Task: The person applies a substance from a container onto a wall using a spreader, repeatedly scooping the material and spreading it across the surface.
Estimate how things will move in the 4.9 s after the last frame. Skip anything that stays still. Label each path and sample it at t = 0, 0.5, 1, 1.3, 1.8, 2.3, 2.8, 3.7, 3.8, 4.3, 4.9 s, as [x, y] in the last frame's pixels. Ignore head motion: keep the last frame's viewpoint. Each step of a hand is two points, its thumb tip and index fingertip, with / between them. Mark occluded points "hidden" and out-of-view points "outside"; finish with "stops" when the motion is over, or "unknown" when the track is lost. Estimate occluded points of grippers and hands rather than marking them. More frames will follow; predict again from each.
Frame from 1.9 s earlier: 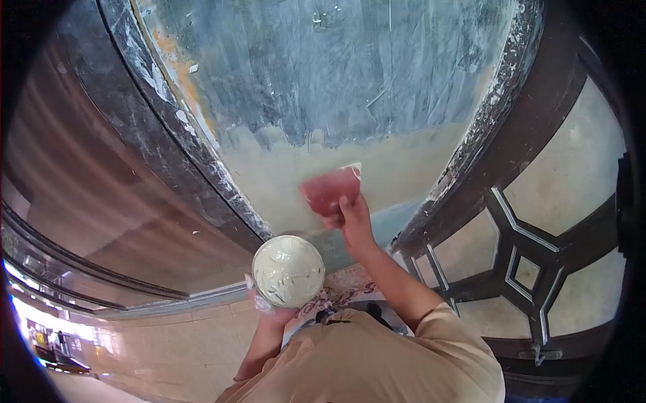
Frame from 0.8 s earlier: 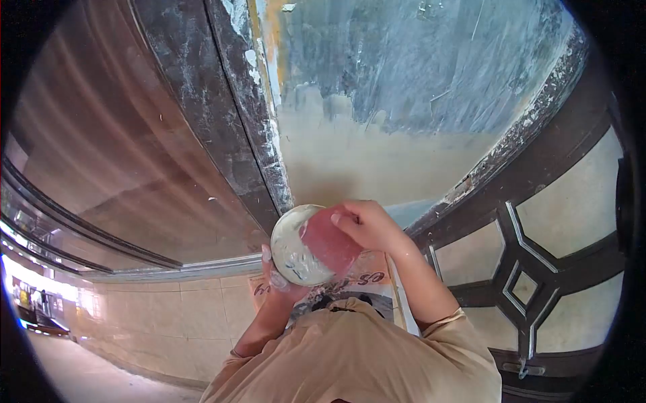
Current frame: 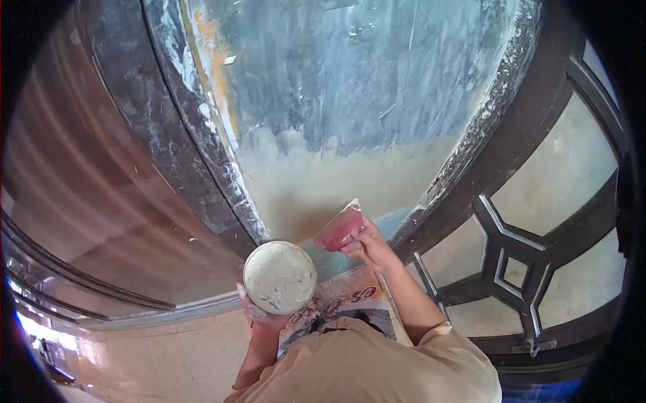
round container of cream putty: [280, 277] [283, 280] [287, 279] [288, 278] [293, 278] [309, 278] [324, 279] [351, 288] [351, 287] [333, 293] [310, 301]
red plastic spreader: [340, 228] [357, 172] [357, 193] [371, 170] [385, 168] [400, 159] [381, 222] [379, 277] [377, 263] [361, 269] [331, 273]
left hand: [234, 288]/[265, 262] [248, 290]/[267, 265] [272, 294]/[261, 267] [266, 297]/[267, 266] [248, 286]/[278, 260] [270, 291]/[294, 264] [281, 297]/[306, 263] [315, 314]/[330, 277] [315, 314]/[330, 276] unknown
right hand: [351, 230]/[346, 224] [373, 178]/[363, 180] [372, 193]/[362, 194] [385, 177]/[374, 178] [398, 174]/[389, 175] [414, 166]/[404, 167] [392, 224]/[390, 222] [377, 264]/[370, 258] [377, 258]/[370, 253] [360, 259]/[357, 254] [330, 262]/[332, 253]

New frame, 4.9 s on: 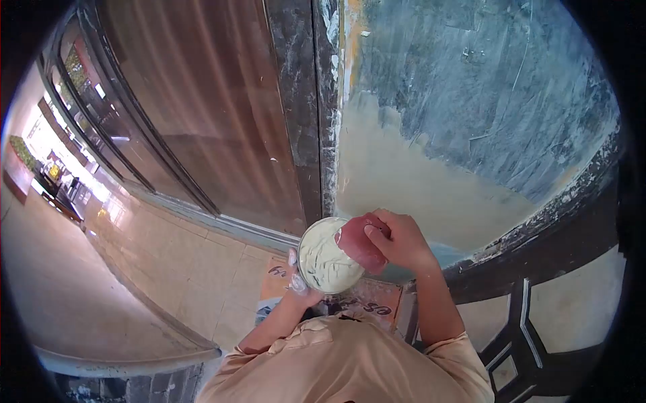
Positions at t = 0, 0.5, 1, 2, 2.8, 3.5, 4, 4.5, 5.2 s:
round container of cream putty: [332, 256] [305, 238] [295, 233] [293, 233] [328, 245] [352, 258] [383, 266] [405, 268] [404, 268]
red plastic spreader: [363, 241] [370, 225] [403, 180] [417, 171] [433, 186] [425, 229] [442, 245] [452, 247] [447, 261]
left hand: [287, 248]/[329, 236] [261, 229]/[299, 217] [262, 229]/[287, 214] [290, 245]/[294, 220] [287, 232]/[325, 225] [311, 244]/[349, 236] [349, 253]/[379, 245] [373, 256]/[401, 247] [374, 253]/[401, 245]
right hand: [369, 230]/[375, 227] [387, 225]/[390, 222] [413, 191]/[411, 184] [425, 187]/[417, 184] [442, 199]/[434, 194] [435, 233]/[428, 232] [451, 246]/[444, 245] [458, 249]/[454, 250] [456, 261]/[450, 263]

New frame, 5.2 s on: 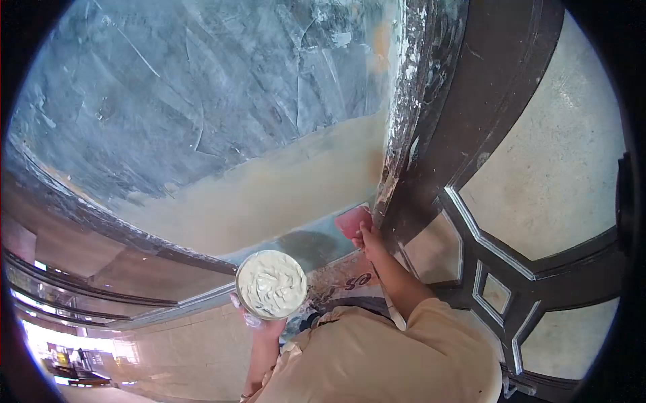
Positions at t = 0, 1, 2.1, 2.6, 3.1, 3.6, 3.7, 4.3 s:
round container of cream putty: [272, 285] [275, 282] [217, 291] [194, 295] [177, 295] [172, 299] stops
red plastic spreader: [353, 222] [356, 225] [248, 298] [227, 305] [201, 292] [193, 250] [183, 242] [156, 226]
left hand: [229, 295]/[254, 267] [234, 293]/[258, 267] [183, 310]/[203, 278] [165, 312]/[183, 283] [158, 311]/[164, 285] [153, 310]/[158, 289] [155, 311]/[160, 290] [147, 314]/[157, 292]
right hand: [362, 216]/[359, 220] [363, 222]/[361, 228] [243, 278]/[243, 280] [220, 288]/[227, 293] [203, 287]/[207, 279] [199, 243]/[203, 242] [189, 237]/[194, 236] [166, 234]/[169, 229]

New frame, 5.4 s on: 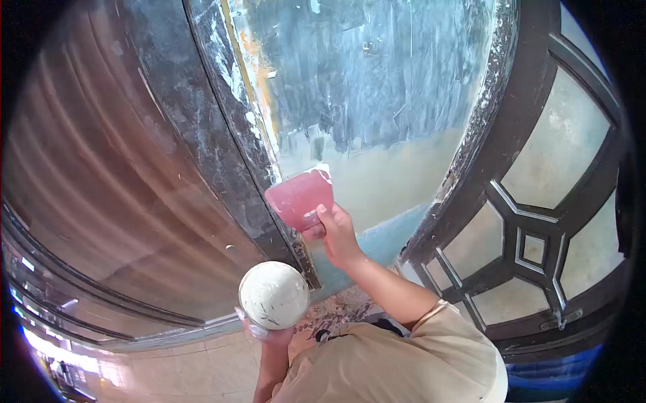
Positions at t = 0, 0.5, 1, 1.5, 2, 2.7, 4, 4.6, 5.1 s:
round container of cream putty: [274, 295] [277, 296] [282, 297] [289, 296] [297, 298] [313, 295] [337, 286] [327, 287] [326, 285]
red plastic spreader: [302, 196] [307, 197] [316, 183] [327, 174] [338, 197] [340, 177] [363, 187] [349, 169] [348, 175]
left hand: [239, 315]/[253, 285] [239, 311]/[259, 283] [247, 315]/[261, 286] [267, 313]/[271, 286] [315, 315]/[282, 290] [313, 308]/[299, 286] [297, 302]/[320, 271] [289, 307]/[310, 277] [287, 301]/[307, 275]
right hand: [320, 201]/[308, 198] [325, 204]/[315, 202] [336, 195]/[325, 194] [347, 189]/[335, 189] [354, 202]/[344, 203] [359, 190]/[349, 189] [378, 192]/[368, 189] [370, 180]/[358, 179] [363, 188]/[353, 188]

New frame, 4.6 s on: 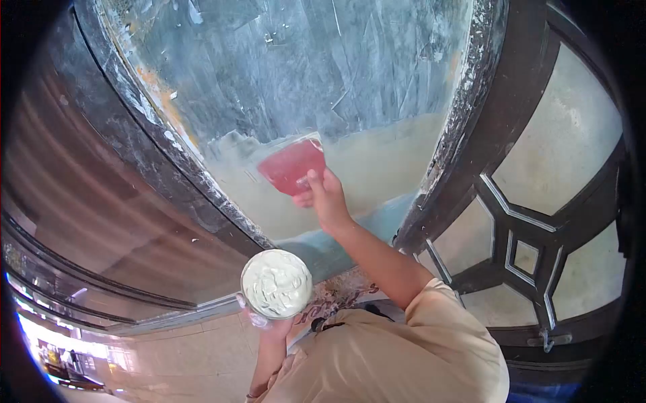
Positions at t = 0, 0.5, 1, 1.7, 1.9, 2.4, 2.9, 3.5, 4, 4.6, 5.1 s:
round container of cream putty: [277, 284] [275, 282] [258, 287] [254, 289] [250, 293] [250, 292] [254, 285] [283, 272] [309, 260] [337, 247] [353, 229]
red plastic spreader: [293, 166] [294, 173] [263, 178] [278, 182] [329, 169] [297, 162] [336, 188] [382, 193] [385, 212] [398, 207] [405, 213]
left hand: [239, 300]/[259, 273] [236, 295]/[258, 270] [271, 302]/[254, 278] [262, 306]/[244, 281] [250, 307]/[241, 282] [223, 304]/[237, 280] [221, 292]/[241, 270] [262, 286]/[271, 260] [269, 266]/[294, 243] [295, 254]/[318, 230] [313, 237]/[339, 213]
right hand: [313, 178]/[305, 176] [308, 186]/[301, 185] [283, 192]/[277, 190] [297, 180]/[304, 175] [339, 172]/[339, 169] [305, 158]/[310, 158] [352, 189]/[349, 187] [397, 195]/[393, 195] [399, 211]/[391, 219] [409, 207]/[403, 215] [413, 196]/[410, 200]

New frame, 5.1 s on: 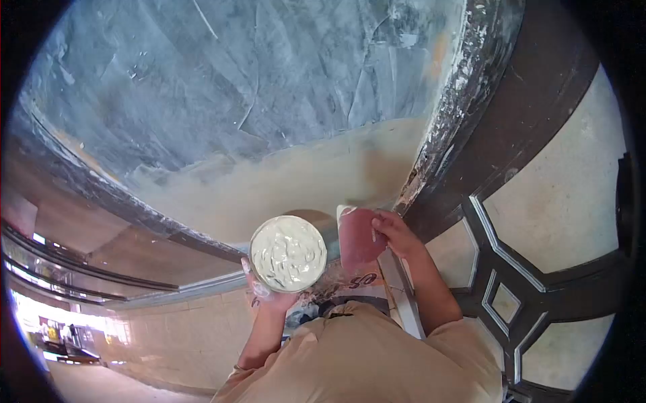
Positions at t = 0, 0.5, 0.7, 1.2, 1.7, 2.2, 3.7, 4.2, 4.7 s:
round container of cream putty: [288, 254] [284, 268] [278, 270] [268, 271] [257, 272] [247, 291] [231, 273] [213, 267] [237, 259]
red plastic spreader: [359, 237] [339, 255] [343, 253] [335, 274] [321, 256] [263, 277] [231, 272] [262, 260] [335, 213]
left hand: [241, 260]/[274, 234] [237, 273]/[270, 246] [234, 279]/[264, 252] unknown
right hand: [372, 219]/[369, 221] [341, 232]/[340, 235] [344, 231]/[344, 234] [330, 252]/[332, 255] [318, 236]/[323, 236] [248, 271]/[254, 260] [221, 254]/[229, 246] [269, 249]/[275, 238] [346, 213]/[342, 209]

